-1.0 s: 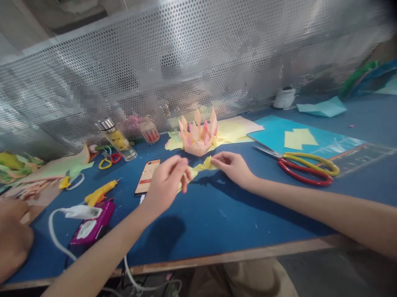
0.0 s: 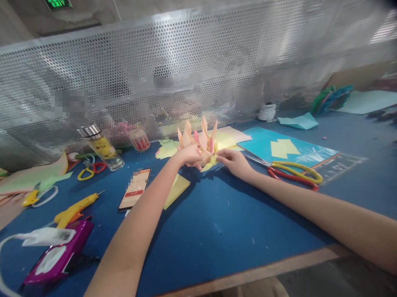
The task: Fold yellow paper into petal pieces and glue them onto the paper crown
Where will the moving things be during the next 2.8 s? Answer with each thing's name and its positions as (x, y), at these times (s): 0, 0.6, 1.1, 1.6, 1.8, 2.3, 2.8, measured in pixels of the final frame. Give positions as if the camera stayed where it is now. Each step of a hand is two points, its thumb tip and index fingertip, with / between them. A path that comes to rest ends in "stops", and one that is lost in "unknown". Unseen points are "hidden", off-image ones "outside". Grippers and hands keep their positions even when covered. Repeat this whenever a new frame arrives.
left hand: (208, 156)/(205, 155) (214, 160)/(210, 160) (216, 159)/(212, 158) (216, 156)/(212, 154) (215, 156)/(212, 154) (218, 155)/(214, 154) (218, 153)/(215, 154)

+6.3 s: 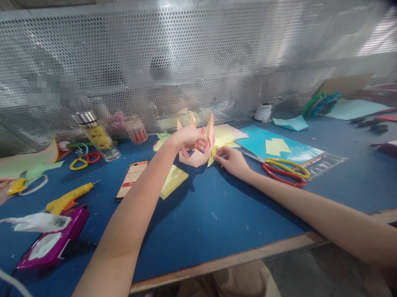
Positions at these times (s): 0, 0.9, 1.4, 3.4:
left hand: (208, 141)/(209, 143) (216, 133)/(212, 141) (220, 138)/(218, 141) unknown

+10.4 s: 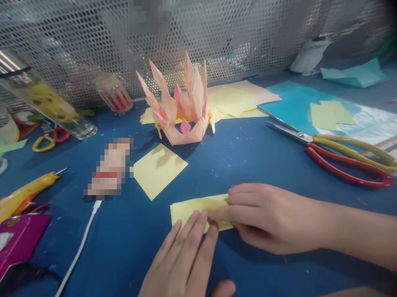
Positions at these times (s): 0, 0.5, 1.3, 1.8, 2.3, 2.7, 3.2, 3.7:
yellow square paper sheet: (202, 212) (208, 203) (209, 206) (209, 205) (207, 208) (207, 209) stops
left hand: (216, 271)/(216, 225) (250, 268)/(224, 213) outside/(230, 212) outside/(229, 211) (263, 290)/(227, 220) outside/(225, 219) outside/(222, 225) outside/(212, 232)
right hand: (234, 217)/(220, 226) (239, 208)/(214, 216) (233, 213)/(227, 217) (236, 207)/(239, 223) (231, 214)/(230, 223) (233, 213)/(230, 221) (235, 217)/(227, 224) (243, 221)/(234, 236)

